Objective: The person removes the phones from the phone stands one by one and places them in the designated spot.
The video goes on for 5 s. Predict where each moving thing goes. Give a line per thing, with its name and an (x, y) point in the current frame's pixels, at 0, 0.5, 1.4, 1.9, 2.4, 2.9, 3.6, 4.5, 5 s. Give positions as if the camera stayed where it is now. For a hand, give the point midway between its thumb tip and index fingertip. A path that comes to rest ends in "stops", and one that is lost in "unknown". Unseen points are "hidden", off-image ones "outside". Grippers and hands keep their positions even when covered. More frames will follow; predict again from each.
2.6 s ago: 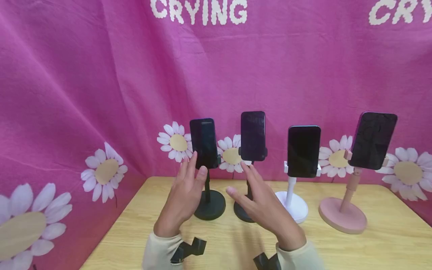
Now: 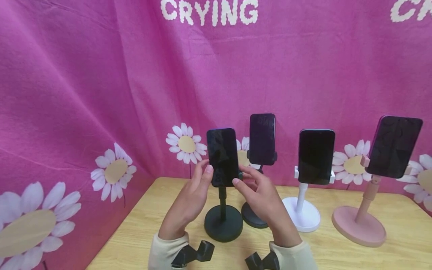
blue-edged smartphone: (223, 157) (230, 163) (245, 173) (249, 176) (248, 175) (247, 173) (247, 174) (250, 175) (252, 177)
dark green phone stand: (223, 202) (227, 208) (237, 221) (240, 224) stops
left hand: (214, 164) (220, 169) (234, 193) (237, 196) (236, 194) (235, 195) stops
right hand: (237, 171) (245, 177) (258, 188) (262, 192) (255, 176) (247, 163) (246, 161) (248, 161) (250, 163)

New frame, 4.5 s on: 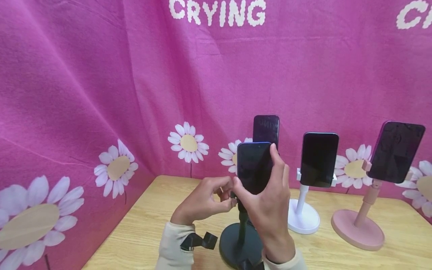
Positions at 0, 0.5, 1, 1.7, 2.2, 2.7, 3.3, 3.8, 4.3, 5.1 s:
blue-edged smartphone: (255, 175) (265, 177) hidden hidden hidden (350, 207) (357, 244) (351, 268) outside outside
right hand: (254, 162) (256, 163) (256, 164) (253, 165) (276, 162) (302, 181) (326, 216) (327, 245) (327, 255) (321, 257)

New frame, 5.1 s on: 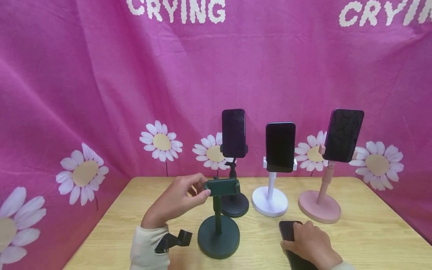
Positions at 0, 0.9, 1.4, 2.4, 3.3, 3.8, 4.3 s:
dark green phone stand: (218, 212) (211, 210) (190, 195) (183, 178) (184, 182) (183, 176) (183, 176)
left hand: (212, 190) (202, 187) (185, 174) (174, 154) (189, 148) (205, 148) (215, 148)
right hand: (288, 235) (287, 235) (287, 235) (288, 235) (267, 204) (254, 166) (253, 154)

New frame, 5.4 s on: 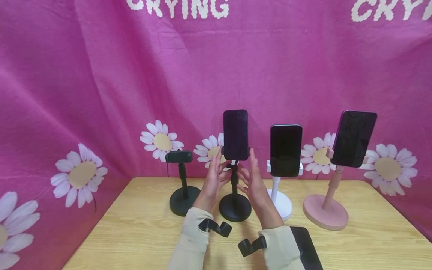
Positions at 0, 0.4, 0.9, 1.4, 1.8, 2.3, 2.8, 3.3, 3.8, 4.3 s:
black smartphone: (236, 135) (234, 136) (230, 139) (227, 144) (228, 149) (230, 159) (232, 165) (233, 168) (235, 168) (241, 172)
black phone stand: (235, 181) (233, 181) (230, 186) (228, 192) (228, 198) (231, 211) (232, 220) (232, 224) (233, 223) (241, 231)
left hand: (221, 151) (221, 151) (222, 152) (223, 161) (224, 167) (225, 179) (228, 184) (228, 183) (231, 190) (236, 202)
right hand: (254, 152) (252, 152) (249, 153) (244, 157) (246, 161) (247, 168) (245, 174) (245, 178) (239, 159) (239, 158)

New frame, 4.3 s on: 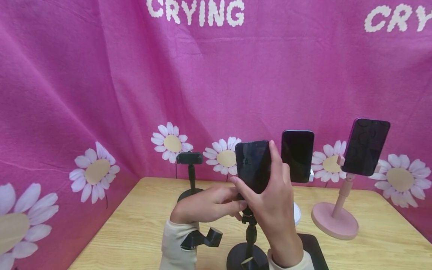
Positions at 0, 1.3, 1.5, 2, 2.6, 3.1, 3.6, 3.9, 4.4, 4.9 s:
black smartphone: (254, 174) (257, 177) (257, 177) (258, 177) (259, 184) (259, 184) (259, 184) (254, 185) (256, 184) (281, 179)
left hand: (248, 204) (239, 207) (235, 206) (234, 207) (234, 206) (235, 208) (240, 209) stops
right hand: (252, 160) (255, 160) (256, 159) (255, 160) (256, 163) (256, 163) (256, 163) (254, 163) (258, 162) (283, 161)

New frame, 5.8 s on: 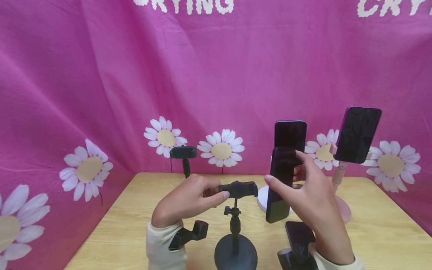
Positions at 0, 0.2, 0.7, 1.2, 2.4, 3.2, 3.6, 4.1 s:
black smartphone: (281, 184) (281, 192) (275, 231) (276, 245) (279, 249) stops
black phone stand: (236, 226) (233, 224) (232, 224) (231, 224) (229, 216) (224, 192) (225, 182) (225, 175)
left hand: (225, 196) (222, 196) (222, 195) (222, 195) (225, 185) (221, 160) (220, 151) (220, 145)
right hand: (280, 161) (278, 166) (267, 207) (270, 225) (271, 235) stops

